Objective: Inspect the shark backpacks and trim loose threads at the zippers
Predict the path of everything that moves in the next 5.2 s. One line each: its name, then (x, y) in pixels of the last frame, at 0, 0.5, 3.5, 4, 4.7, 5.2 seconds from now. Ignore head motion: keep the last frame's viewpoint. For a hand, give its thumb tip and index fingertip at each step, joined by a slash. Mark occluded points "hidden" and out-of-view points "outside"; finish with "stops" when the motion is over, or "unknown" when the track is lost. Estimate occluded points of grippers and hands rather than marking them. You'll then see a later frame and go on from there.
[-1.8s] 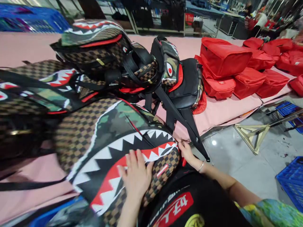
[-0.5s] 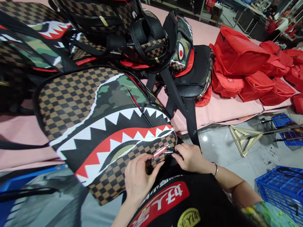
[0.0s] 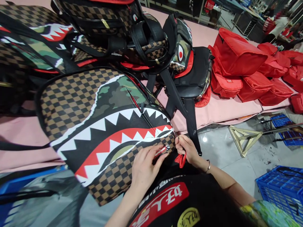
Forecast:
red-handled thread snips: (181, 154) (175, 152) (157, 167) (166, 165) (173, 145) (171, 146)
left hand: (164, 155)/(162, 149) (163, 146)/(162, 149) (146, 159)/(147, 165) (95, 176)/(97, 173) (108, 171)/(103, 162) (104, 176)/(103, 166)
right hand: (179, 138)/(177, 144) (174, 157)/(176, 154) (158, 162)/(154, 174) (162, 164)/(161, 162) (174, 146)/(172, 146) (171, 147)/(170, 145)

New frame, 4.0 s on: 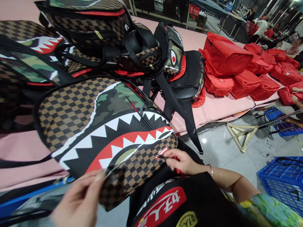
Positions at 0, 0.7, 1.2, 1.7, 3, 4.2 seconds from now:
red-handled thread snips: (170, 161) (175, 144) (173, 144) (164, 150) (171, 142) (164, 147)
left hand: (104, 178)/(104, 176) (116, 171)/(109, 165) (113, 176)/(110, 169) (115, 175)/(113, 169) unknown
right hand: (167, 160)/(165, 159) (176, 144)/(174, 144) (174, 145)/(172, 144) (166, 150)/(165, 150) (175, 141)/(173, 142) (165, 148)/(165, 148)

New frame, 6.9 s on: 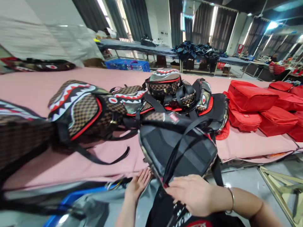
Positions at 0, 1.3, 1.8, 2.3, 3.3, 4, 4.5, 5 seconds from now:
checkered camo shark backpack: (179, 146) (168, 157) (168, 156) (168, 155) (166, 154) (166, 155) (166, 155) (169, 154)
red-handled thread snips: (174, 211) (181, 184) (170, 191) (167, 201) (162, 194) (162, 189) (173, 172) (160, 174)
right hand: (180, 204)/(164, 196) (170, 193)/(172, 190) (157, 205)/(159, 205) (165, 202)/(159, 205) (164, 197)/(168, 189) (162, 194)/(165, 186) (157, 173)/(161, 173) (142, 183)/(159, 176)

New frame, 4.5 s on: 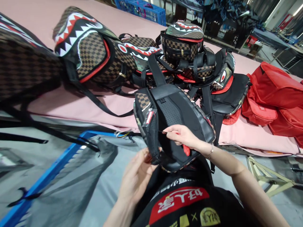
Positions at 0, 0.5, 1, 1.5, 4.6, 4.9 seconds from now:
red-handled thread snips: (179, 141) (165, 139) (175, 145) (169, 148) (217, 134) (208, 136)
left hand: (145, 151)/(151, 151) (157, 159)/(157, 153) (151, 164)/(152, 155) (153, 164)/(155, 156) (199, 132)/(195, 131) (196, 128)/(193, 130)
right hand: (164, 137)/(167, 138) (147, 141)/(163, 140) (171, 150)/(171, 144) (169, 154)/(170, 148) (214, 136)/(215, 131) (207, 138)/(207, 135)

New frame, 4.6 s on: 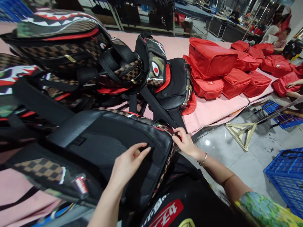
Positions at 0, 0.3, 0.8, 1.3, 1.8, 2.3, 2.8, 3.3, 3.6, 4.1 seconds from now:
checkered camo shark backpack: (102, 156) (101, 158) (102, 158) (104, 157) (103, 157) (103, 157) (103, 156) (111, 162) (114, 161) (138, 156)
red-handled thread snips: (175, 134) (166, 142) (164, 141) (165, 137) (163, 135) (167, 133) (173, 130) (167, 127) (160, 126) (185, 136)
left hand: (149, 148)/(147, 149) (147, 145)/(146, 147) (150, 143)/(149, 145) (142, 140)/(140, 140) (146, 138)/(144, 137) (151, 145)/(151, 145) (153, 146)/(153, 150) outside (114, 193)/(97, 193) (108, 184)/(94, 177)
right hand: (172, 139)/(173, 133) (166, 146)/(166, 142) (165, 145)/(165, 141) (165, 141)/(164, 136) (161, 140)/(161, 136) (164, 137)/(164, 134) (172, 133)/(173, 131) (164, 132)/(165, 127) (158, 129)/(161, 131) (182, 137)/(186, 143)

